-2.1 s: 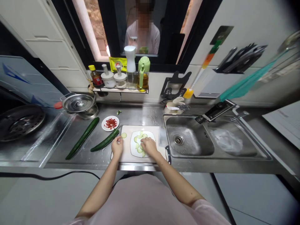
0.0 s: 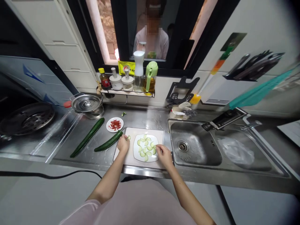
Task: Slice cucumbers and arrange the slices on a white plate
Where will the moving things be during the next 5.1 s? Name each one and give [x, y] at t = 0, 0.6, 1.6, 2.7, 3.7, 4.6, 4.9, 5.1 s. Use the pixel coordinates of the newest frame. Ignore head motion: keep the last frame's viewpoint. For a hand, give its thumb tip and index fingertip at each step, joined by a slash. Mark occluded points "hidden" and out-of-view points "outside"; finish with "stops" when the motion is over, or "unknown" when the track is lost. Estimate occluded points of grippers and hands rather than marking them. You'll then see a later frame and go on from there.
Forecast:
round cucumber slice: [128, 137] [141, 130] [142, 129] [139, 143] stops
left hand: [128, 139]/[127, 138] [140, 132]/[139, 130] [143, 131]/[140, 124] [136, 142]/[136, 142] [135, 145]/[135, 144] [138, 144]/[137, 144] stops
right hand: [158, 147]/[155, 147] [144, 132]/[143, 128] [146, 132]/[145, 133] [142, 142]/[141, 141] [141, 142]/[141, 144] [143, 147]/[143, 148] stops

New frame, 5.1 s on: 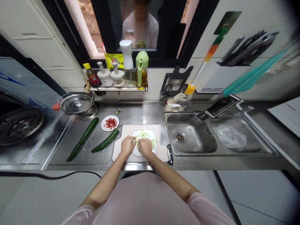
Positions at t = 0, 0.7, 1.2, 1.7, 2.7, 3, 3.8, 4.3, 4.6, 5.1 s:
left hand: [135, 141]/[135, 139] [134, 141]/[133, 137] [134, 141]/[135, 138] [136, 140]/[134, 137] [118, 132]/[118, 131] [110, 128]/[110, 127] [113, 121]/[114, 119] [107, 122]/[108, 121] [106, 120]/[106, 119] [108, 118]/[106, 117]
right hand: [139, 143]/[139, 144] [139, 143]/[138, 142] [139, 143]/[138, 142] [155, 136]/[153, 135] [178, 128]/[173, 128] [176, 127]/[174, 130] [166, 131]/[167, 129] [164, 129]/[165, 128] [164, 130]/[165, 129] [159, 129]/[159, 128]

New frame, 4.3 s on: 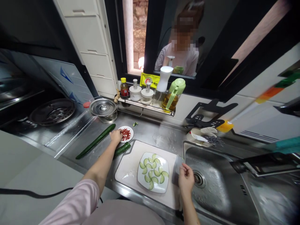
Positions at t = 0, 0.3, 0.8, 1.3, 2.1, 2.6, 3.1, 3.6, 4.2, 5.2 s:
small red chili piece: hidden hidden [122, 131] [137, 132] [157, 148] [157, 159] [154, 160] stops
left hand: [121, 133]/[123, 132] [120, 131]/[121, 129] [123, 130]/[122, 128] [137, 133]/[135, 129] [156, 149]/[155, 144] [150, 153]/[150, 151] [153, 158]/[152, 157] [153, 159]/[152, 158] [153, 159]/[152, 157] [139, 144]/[139, 142]
right hand: [181, 167]/[182, 164] [181, 168]/[182, 165] [175, 165]/[175, 162] [164, 158]/[163, 157] [159, 151]/[157, 152] [160, 160]/[158, 161] [156, 161]/[156, 163] [156, 161]/[156, 163] [157, 160]/[157, 161] [166, 161]/[165, 159]

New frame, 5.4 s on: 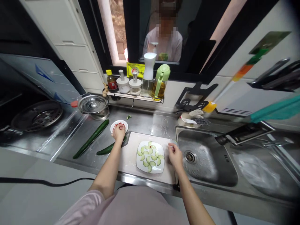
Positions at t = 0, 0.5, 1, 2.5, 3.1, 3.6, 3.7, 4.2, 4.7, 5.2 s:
small red chili piece: hidden hidden hidden [130, 123] [157, 141] [159, 147] [159, 151] [157, 157] stops
left hand: [124, 127]/[124, 126] [122, 124]/[123, 124] [124, 123]/[124, 124] [131, 123]/[132, 124] [158, 142]/[155, 144] [154, 145]/[154, 143] [152, 146]/[152, 145] [155, 155]/[153, 154] stops
right hand: [169, 146]/[168, 145] [174, 149]/[174, 148] [173, 149]/[172, 149] [169, 149]/[168, 148] [159, 143]/[158, 142] [162, 149]/[161, 150] [162, 152]/[161, 153] [159, 157]/[159, 158] [159, 157]/[159, 158] [160, 159]/[160, 160]

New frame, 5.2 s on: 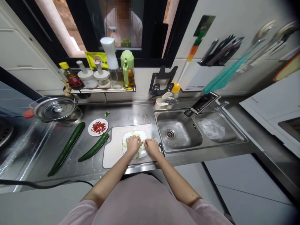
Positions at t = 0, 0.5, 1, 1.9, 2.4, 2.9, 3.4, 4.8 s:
left hand: [141, 141]/[140, 142] [142, 142]/[140, 142] [142, 142]/[140, 141] [110, 128]/[109, 127] [93, 126]/[92, 126] [98, 120]/[99, 120] [99, 120]/[98, 121] [130, 131]/[130, 131]
right hand: [145, 143]/[145, 144] [145, 143]/[145, 144] [145, 141]/[145, 142] [156, 134]/[155, 135] [156, 133]/[156, 134] [157, 132]/[158, 133] [157, 131]/[158, 132] [131, 131]/[132, 132]

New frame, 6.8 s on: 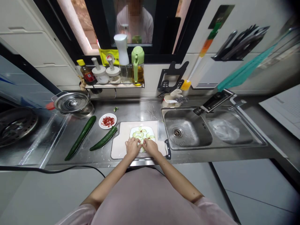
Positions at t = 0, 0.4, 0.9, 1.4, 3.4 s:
left hand: [141, 144]/[140, 143] [141, 143]/[140, 143] [140, 143]/[139, 142] [127, 127]/[127, 127] unknown
right hand: [144, 144]/[144, 144] [144, 144]/[144, 144] [145, 142]/[145, 143] [152, 136]/[152, 138] [151, 134]/[151, 136]

